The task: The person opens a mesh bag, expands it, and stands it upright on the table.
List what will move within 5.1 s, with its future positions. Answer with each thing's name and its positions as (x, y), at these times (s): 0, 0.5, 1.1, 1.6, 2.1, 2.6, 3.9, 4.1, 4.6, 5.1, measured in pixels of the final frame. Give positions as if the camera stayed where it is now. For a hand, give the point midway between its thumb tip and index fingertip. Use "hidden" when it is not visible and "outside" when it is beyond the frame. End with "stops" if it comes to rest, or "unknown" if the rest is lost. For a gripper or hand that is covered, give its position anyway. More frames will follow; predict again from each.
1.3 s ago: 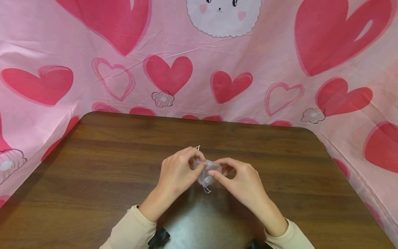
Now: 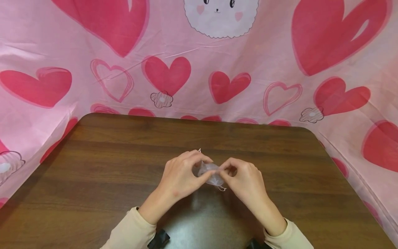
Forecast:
white mesh drawstring bag: (211, 174) (212, 175) (208, 171) (210, 173) (211, 176) (210, 175) (206, 174) (205, 170) (206, 166) (209, 174)
left hand: (214, 169) (210, 169) (204, 163) (205, 166) (206, 171) (205, 171) (202, 167) (200, 164) (197, 161) (210, 170)

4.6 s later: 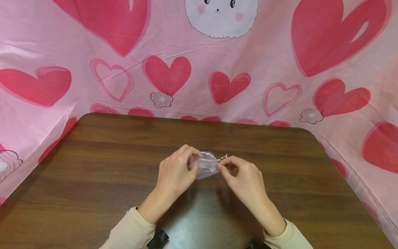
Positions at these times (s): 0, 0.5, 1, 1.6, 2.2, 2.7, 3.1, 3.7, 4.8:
white mesh drawstring bag: (206, 165) (209, 173) (206, 176) (208, 169) (210, 169) (211, 173) stops
left hand: (197, 161) (209, 170) (205, 167) (201, 161) (205, 165) (207, 168) (203, 165) (208, 164) (200, 164)
right hand: (220, 168) (221, 166) (215, 171) (217, 169) (222, 167) (221, 170) (218, 169) (221, 169) (211, 174)

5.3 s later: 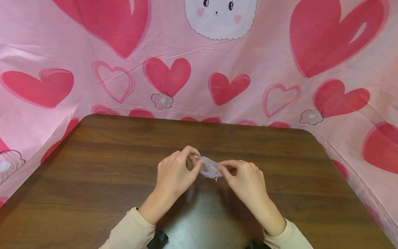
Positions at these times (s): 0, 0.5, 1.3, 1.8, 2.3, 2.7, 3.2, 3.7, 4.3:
left hand: (199, 160) (201, 163) (201, 161) (197, 158) (198, 156) (198, 156) (192, 162) (187, 155) (194, 152)
right hand: (220, 168) (221, 168) (216, 169) (222, 163) (217, 171) (217, 171) (225, 162) (218, 164) (213, 163)

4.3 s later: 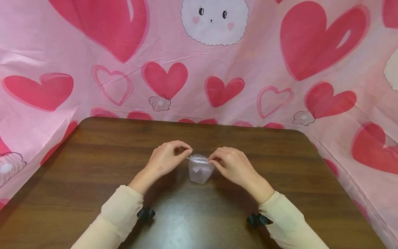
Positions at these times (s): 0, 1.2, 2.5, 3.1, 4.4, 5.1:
white mesh drawstring bag: (200, 169) (200, 176) (198, 176) (198, 177) (198, 169) (200, 170)
left hand: (191, 152) (194, 162) (193, 169) (191, 170) (190, 159) (189, 164)
right hand: (210, 162) (202, 162) (202, 166) (206, 168) stops

